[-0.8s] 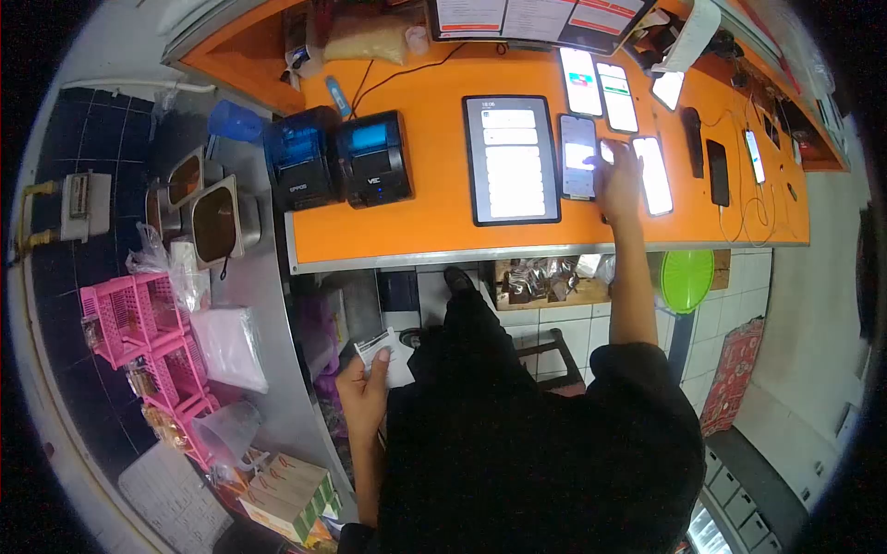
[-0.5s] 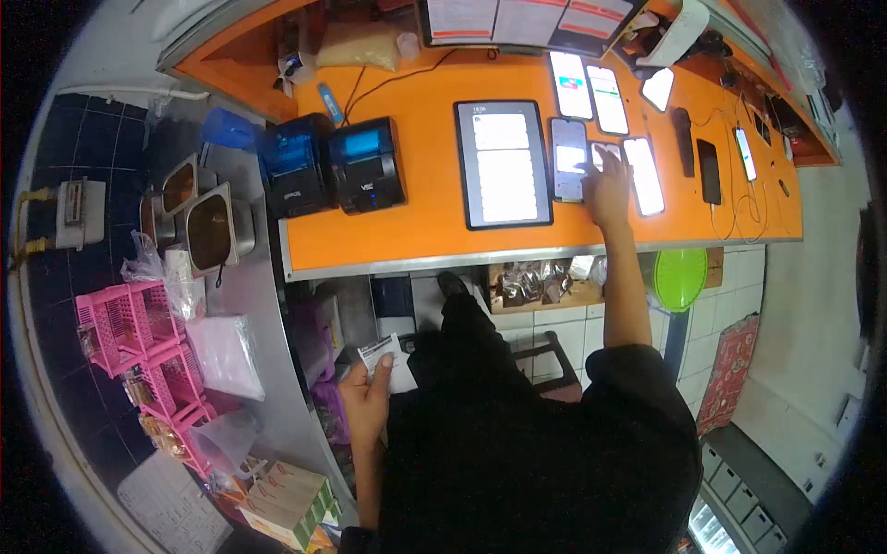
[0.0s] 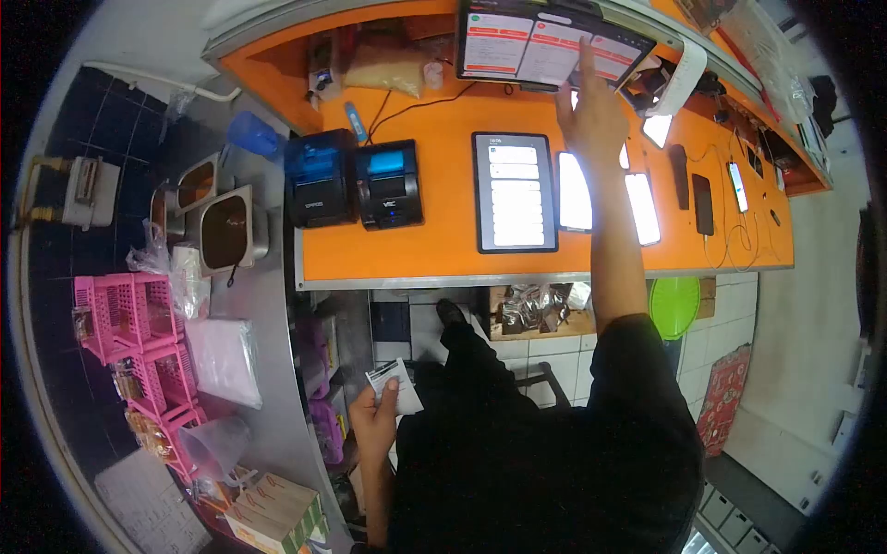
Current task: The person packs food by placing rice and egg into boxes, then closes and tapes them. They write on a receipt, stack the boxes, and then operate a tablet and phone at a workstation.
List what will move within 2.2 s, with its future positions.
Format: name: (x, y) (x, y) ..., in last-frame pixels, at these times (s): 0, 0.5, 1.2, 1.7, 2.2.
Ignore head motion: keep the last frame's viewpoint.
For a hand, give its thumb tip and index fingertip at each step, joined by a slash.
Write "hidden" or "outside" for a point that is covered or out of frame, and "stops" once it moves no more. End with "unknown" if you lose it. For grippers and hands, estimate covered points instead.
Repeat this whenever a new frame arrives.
left hand: (392, 377)/(396, 373) (375, 384)/(380, 378) (387, 376)/(390, 371) stops
right hand: (565, 87)/(586, 45) (553, 113)/(570, 70) (583, 88)/(591, 65) (584, 102)/(591, 82) (599, 82)/(608, 53)

